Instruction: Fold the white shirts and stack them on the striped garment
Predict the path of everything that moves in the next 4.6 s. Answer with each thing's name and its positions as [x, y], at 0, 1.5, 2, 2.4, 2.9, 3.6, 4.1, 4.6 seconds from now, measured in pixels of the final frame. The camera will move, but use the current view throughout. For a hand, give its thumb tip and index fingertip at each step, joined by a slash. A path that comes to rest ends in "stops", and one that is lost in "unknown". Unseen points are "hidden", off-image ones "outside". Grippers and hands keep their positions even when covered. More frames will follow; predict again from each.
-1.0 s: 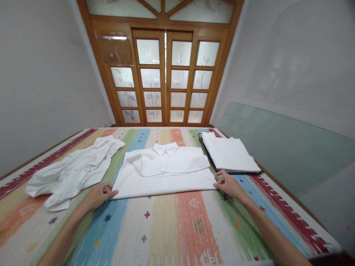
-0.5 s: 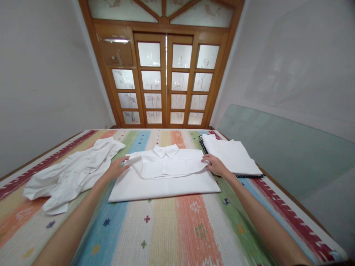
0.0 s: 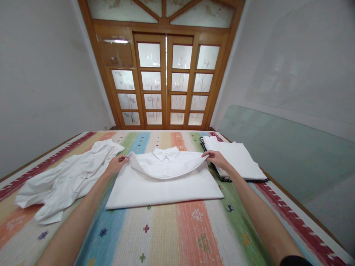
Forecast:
left hand: [130, 159]/[128, 160] [161, 164]/[160, 158] [137, 164]/[133, 157] [158, 175]/[158, 166] [137, 190]/[137, 178] [180, 223]/[182, 201] [179, 221]/[181, 204] [157, 200]/[158, 202]
right hand: [205, 159]/[203, 157] [171, 163]/[172, 157] [192, 159]/[194, 153] [174, 166]/[174, 160] [195, 184]/[193, 173] [162, 181]/[157, 175] [161, 158]/[162, 152] [173, 156]/[174, 150]

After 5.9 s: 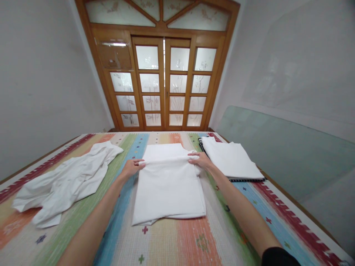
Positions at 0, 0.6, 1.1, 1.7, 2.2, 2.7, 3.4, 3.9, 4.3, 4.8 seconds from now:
white collared shirt: [168, 180] [166, 174] [165, 179] [167, 185] [167, 185] [170, 181] [170, 180] [170, 182] [175, 184] [210, 157]
right hand: [188, 162]/[188, 156] [196, 150]/[195, 151] [193, 147]/[193, 150] [170, 174]/[168, 165] [189, 173]/[191, 164] [160, 214]/[151, 198] [194, 172]/[187, 170] [188, 173]/[191, 173] [191, 180]/[192, 173] [224, 155]/[228, 144]

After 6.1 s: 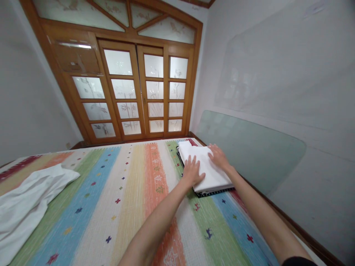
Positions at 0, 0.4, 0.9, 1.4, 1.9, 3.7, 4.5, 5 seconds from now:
white collared shirt: [23, 203] [23, 203] [23, 203] [23, 203] outside [108, 191] [113, 192] [102, 205]
left hand: [204, 174]/[199, 161] [206, 175]/[197, 162] [182, 166]/[181, 157] [74, 184]/[64, 178] [39, 203]/[38, 203] [51, 184]/[23, 179] [73, 216]/[75, 212] [110, 223]/[92, 228]
right hand: [210, 154]/[207, 147] [212, 158]/[213, 154] [206, 165]/[205, 159] [196, 171]/[194, 164] [160, 172]/[159, 166] [169, 169]/[172, 154] [162, 178]/[161, 179] unknown

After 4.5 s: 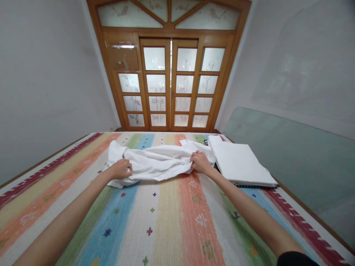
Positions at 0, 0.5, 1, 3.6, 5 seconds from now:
white collared shirt: [158, 163] [153, 169] [162, 196] [163, 180] [165, 170]
left hand: [131, 173]/[131, 171] [157, 182]/[142, 184] [171, 170]/[171, 167] [146, 160]/[146, 161] [140, 136]/[134, 136]

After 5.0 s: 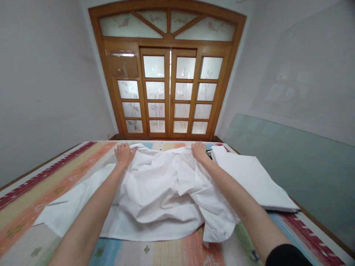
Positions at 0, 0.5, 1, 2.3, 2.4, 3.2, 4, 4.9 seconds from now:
white collared shirt: [164, 191] [154, 195] [152, 198] [164, 194] [163, 195] [163, 192] [166, 193] [166, 196]
left hand: [135, 148]/[128, 147] [116, 169]/[114, 172] unknown
right hand: [193, 151]/[191, 148] [161, 168]/[162, 158] [153, 171]/[159, 160] [182, 172]/[179, 170] [180, 169]/[179, 168] [174, 171]/[171, 169] [217, 236]/[223, 229] [216, 228]/[203, 216]

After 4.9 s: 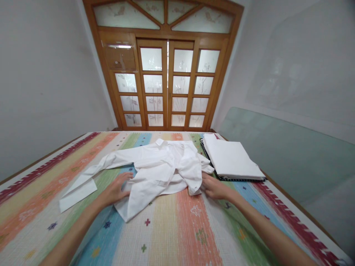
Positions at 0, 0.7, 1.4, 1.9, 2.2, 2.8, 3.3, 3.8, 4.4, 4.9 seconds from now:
white collared shirt: [164, 171] [166, 170] [165, 168] [162, 171] [164, 188] [168, 183] [173, 182] [171, 180] [171, 176] [169, 176]
left hand: [132, 191]/[134, 182] [135, 215]/[141, 198] [126, 200]/[134, 183] [115, 172]/[114, 175] [133, 215]/[137, 208] [164, 154]/[163, 147] [168, 152]/[164, 149] [163, 142]/[164, 141] [164, 139]/[164, 140] [171, 144]/[168, 147]
right hand: [201, 189]/[192, 183] [192, 204]/[188, 179] [211, 154]/[208, 158] [218, 130]/[217, 133] [198, 209]/[203, 203] [193, 156]/[196, 159] [189, 147]/[187, 141] unknown

